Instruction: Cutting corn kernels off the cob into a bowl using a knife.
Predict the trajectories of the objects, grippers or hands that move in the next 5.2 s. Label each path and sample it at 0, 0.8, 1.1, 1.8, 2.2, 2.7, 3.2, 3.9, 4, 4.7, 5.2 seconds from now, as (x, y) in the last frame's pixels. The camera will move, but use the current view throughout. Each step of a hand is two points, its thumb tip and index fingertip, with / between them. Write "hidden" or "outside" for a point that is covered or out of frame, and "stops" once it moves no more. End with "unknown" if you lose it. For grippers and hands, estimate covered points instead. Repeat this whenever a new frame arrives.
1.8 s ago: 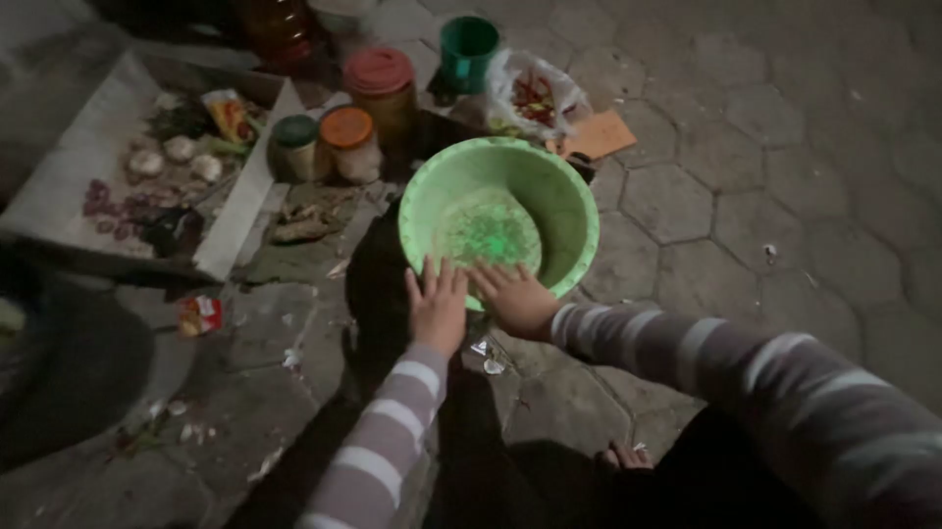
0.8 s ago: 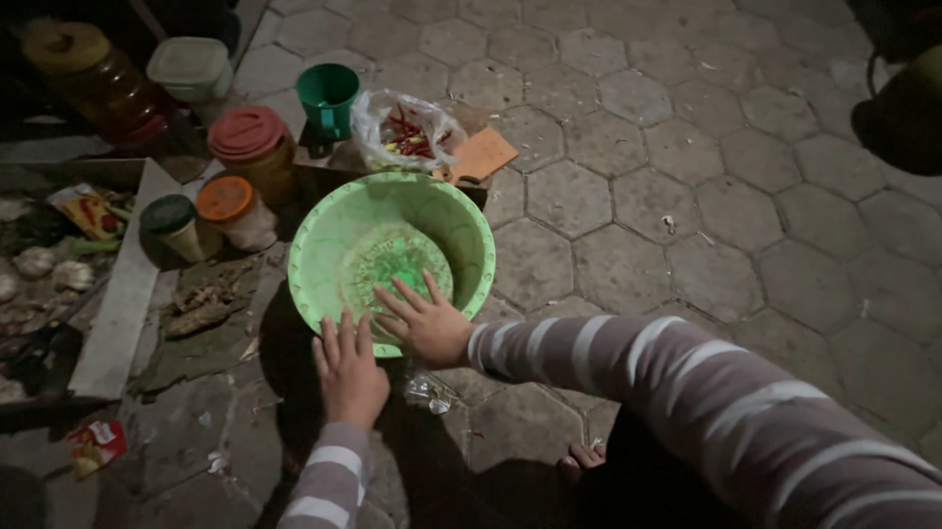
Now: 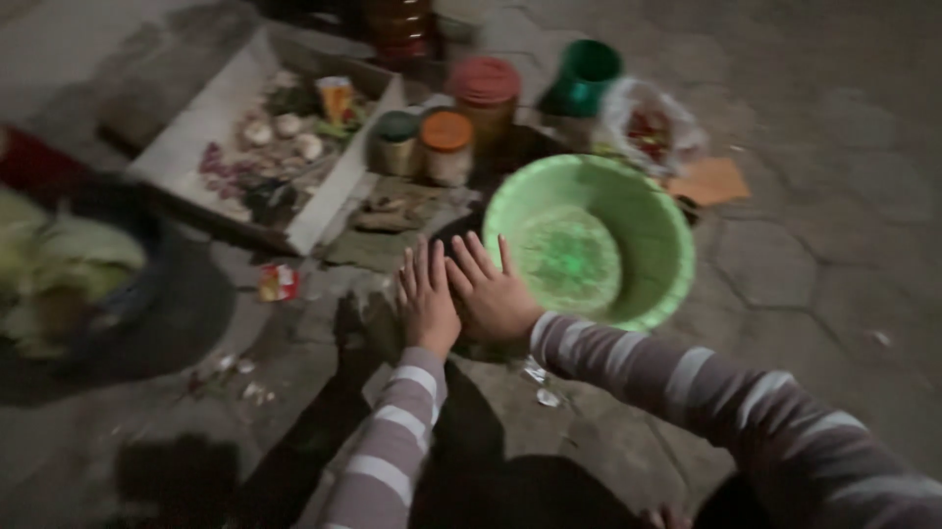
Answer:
dark-bladed kitchen knife: (280, 206) (280, 220) (271, 211) (230, 261) (247, 344) (330, 354) (367, 387) (532, 215) (589, 209) (668, 210) (594, 226)
yellow husked corn cob: hidden hidden hidden hidden hidden outside outside (496, 332) (535, 301) (592, 275) (574, 267)
left hand: (447, 284)/(438, 244) (287, 243)/(259, 237) (278, 226)/(277, 225) (288, 296)/(286, 298) (326, 387)/(325, 378) (236, 507)/(233, 487) outside (525, 278)/(488, 261) (567, 255)/(526, 241) (589, 236)/(612, 259) (563, 245)/(584, 261)
right hand: (455, 318)/(446, 254) (307, 256)/(286, 217) (295, 245)/(254, 214) (302, 262)/(310, 248) (269, 362)/(280, 378) (360, 375)/(357, 388) (392, 400)/(411, 414) (545, 244)/(540, 273) (604, 233)/(595, 263) (679, 239)/(677, 255) (625, 251)/(628, 267)

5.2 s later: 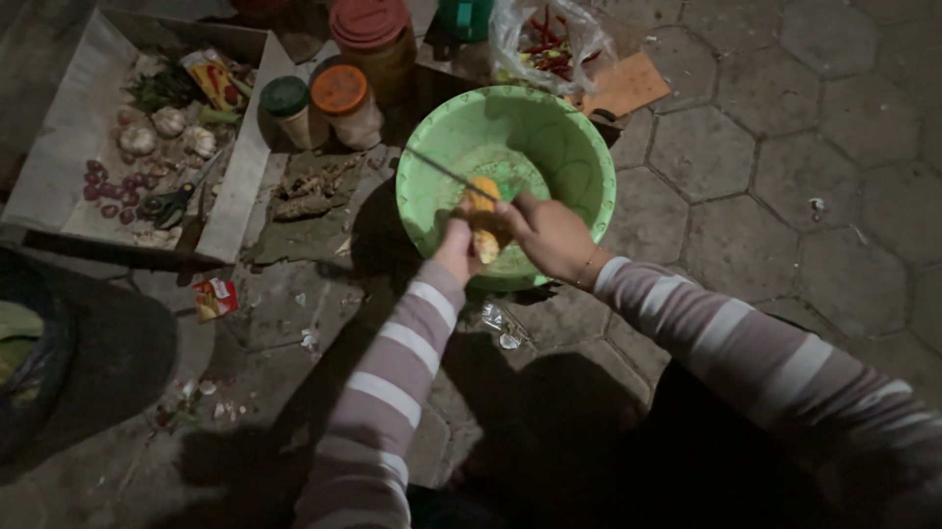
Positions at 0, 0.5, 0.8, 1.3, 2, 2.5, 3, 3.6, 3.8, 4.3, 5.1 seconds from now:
dark-bladed kitchen knife: (468, 185) (541, 143) (519, 171) (538, 176) (505, 164) (505, 174) (495, 180) (489, 237) (490, 235) (501, 235) (505, 235)
yellow husked corn cob: (483, 217) (481, 239) (475, 247) (484, 190) (488, 199) (482, 200) (483, 201) (489, 195) stops
left hand: (466, 198)/(493, 207) (483, 205)/(499, 217) (483, 204)/(503, 218) (489, 185)/(479, 179) (466, 177)/(494, 179) (467, 187)/(491, 187) (467, 184)/(487, 182) (460, 178)/(491, 178) (461, 181)/(493, 178) (465, 189)/(497, 192) (472, 194)/(501, 197)
right hand: (503, 204)/(516, 216) (516, 186)/(543, 201) (510, 209)/(534, 242) (518, 194)/(519, 229) (531, 184)/(536, 242) (528, 192)/(552, 226) (525, 209)/(551, 206) (524, 253)/(552, 239) (526, 251)/(552, 231) (541, 246)/(554, 219) (542, 243)/(558, 226)

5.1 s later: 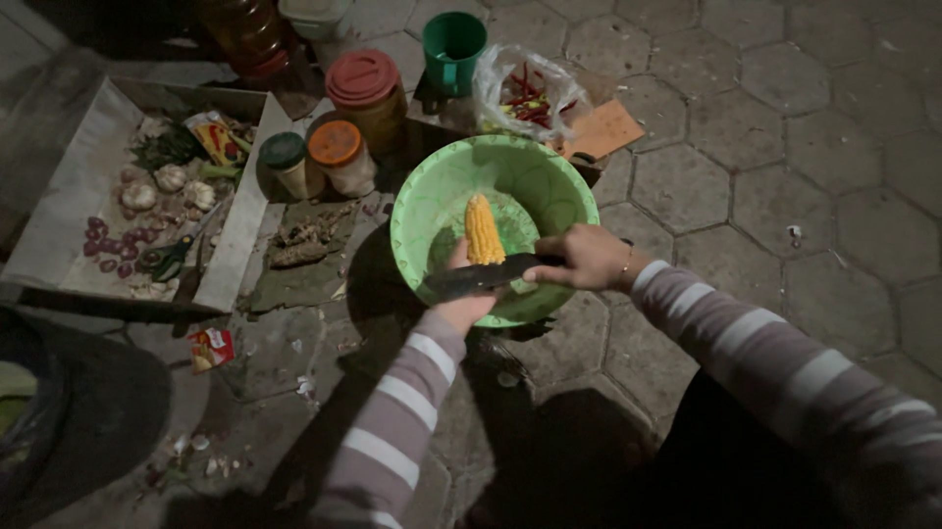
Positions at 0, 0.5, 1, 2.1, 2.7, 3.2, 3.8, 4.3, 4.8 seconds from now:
dark-bladed kitchen knife: (493, 275) (478, 284) (494, 275) (491, 274) (505, 236) (477, 278) (479, 286) (489, 275) (481, 280)
yellow husked corn cob: (483, 240) (499, 241) (485, 238) (504, 243) (497, 244) (497, 232) (503, 247) (487, 242) (504, 250)
left hand: (462, 238)/(490, 240) (478, 236)/(503, 239) (464, 236)/(493, 240) (484, 240)/(509, 249) (482, 244)/(505, 250) (471, 230)/(497, 231) (481, 246)/(506, 246) (466, 244)/(492, 256) (481, 248)/(509, 252)
right hand: (527, 280)/(543, 264) (519, 289)/(528, 266) (532, 280)/(547, 270) (528, 281)/(540, 272) (548, 245)/(558, 239) (516, 286)/(531, 282) (514, 286)/(526, 282) (524, 283)/(544, 277) (519, 285)/(535, 278)

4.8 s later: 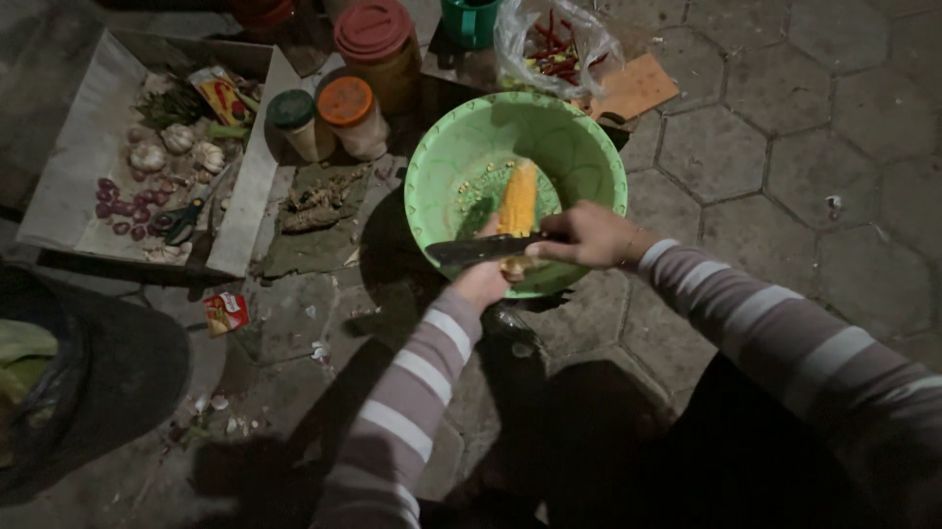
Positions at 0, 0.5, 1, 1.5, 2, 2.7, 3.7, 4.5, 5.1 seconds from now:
dark-bladed kitchen knife: (493, 247) (490, 243) (499, 246) (491, 225) (487, 253) (502, 257) (485, 258) (482, 253) (491, 244)
yellow husked corn cob: (517, 215) (512, 210) (512, 222) (490, 210) (495, 209) (496, 217) (498, 215) (506, 210) (515, 220)
left hand: (492, 213)/(522, 217) (490, 216)/(517, 220) (488, 218)/(515, 234) (473, 216)/(502, 219) (473, 202)/(507, 201) (476, 215)/(503, 210) (480, 211)/(508, 205) (484, 209)/(511, 208) (492, 221)/(517, 232)

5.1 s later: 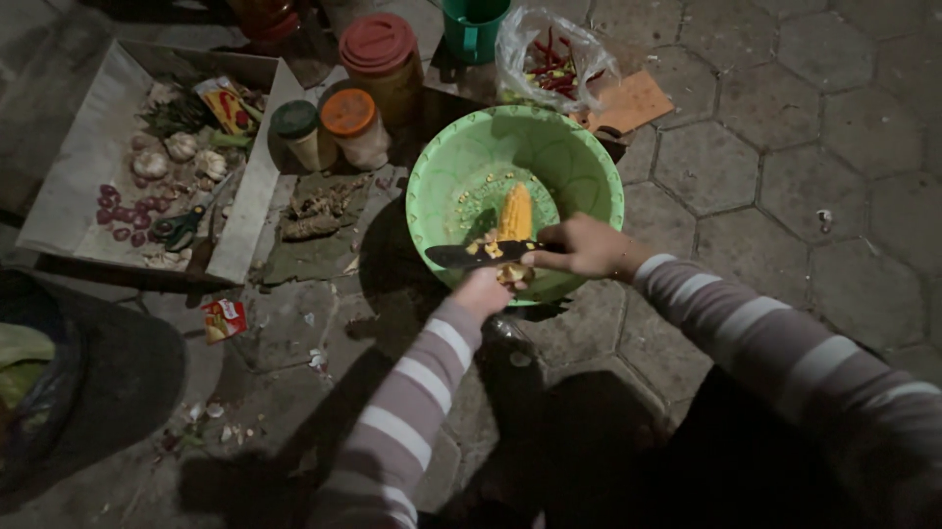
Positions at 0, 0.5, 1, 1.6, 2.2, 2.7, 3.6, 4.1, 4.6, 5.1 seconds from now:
dark-bladed kitchen knife: (492, 253) (493, 249) (497, 253) (502, 254) (494, 254) (513, 232) (486, 261) (497, 252) (518, 217) (546, 200)
yellow husked corn cob: (515, 229) (508, 224) (504, 226) (515, 234) (524, 234) (500, 243) (495, 225) (496, 225) (505, 242) (500, 233)
left hand: (493, 230)/(517, 242) (492, 225)/(516, 234) (482, 223)/(511, 233) (492, 232)/(519, 249) (500, 233)/(526, 249) (474, 230)/(509, 250) (473, 221)/(496, 216) (474, 230)/(505, 224) (481, 238)/(508, 245) (485, 222)/(512, 235)
right hand: (531, 261)/(549, 259) (532, 252)/(543, 255) (535, 261)/(548, 256) (537, 259)/(558, 258) (529, 261)/(542, 259) (541, 240)/(576, 264) (525, 271)/(545, 259) (536, 263)/(554, 254) (548, 237)/(559, 231) (561, 199)/(581, 240)

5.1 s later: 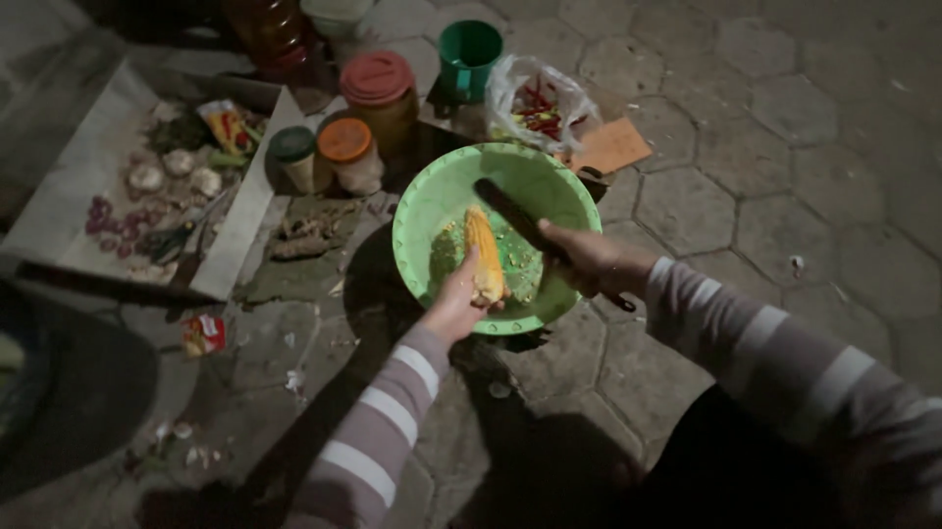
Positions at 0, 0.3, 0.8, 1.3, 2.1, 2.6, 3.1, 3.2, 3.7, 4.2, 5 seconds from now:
dark-bladed kitchen knife: (527, 226) (539, 216) (505, 198) (472, 275) (493, 266) (521, 223) (492, 230) (483, 247) (472, 272) (488, 261) (495, 250)
yellow husked corn cob: (484, 257) (486, 261) (486, 245) (492, 223) (496, 236) (499, 247) (488, 244) (485, 234) (490, 229) (493, 224) (505, 222)
left hand: (470, 246)/(497, 260) (491, 261)/(499, 261) (470, 231)/(492, 232) (465, 218)/(503, 223) (484, 229)/(501, 222) (483, 240)/(510, 254) (474, 226)/(497, 233) (466, 228)/(492, 233) (461, 219)/(498, 223) (467, 224)/(499, 227) (494, 237)/(514, 231)
right hand: (541, 226)/(558, 265) (556, 220)/(558, 240) (537, 225)/(549, 238) (507, 286)/(525, 284) (524, 274)/(547, 271) (546, 238)/(554, 243) (524, 239)/(553, 271) (519, 257)/(542, 276) (508, 284)/(531, 274) (519, 275)/(547, 269) (528, 263)/(542, 261)

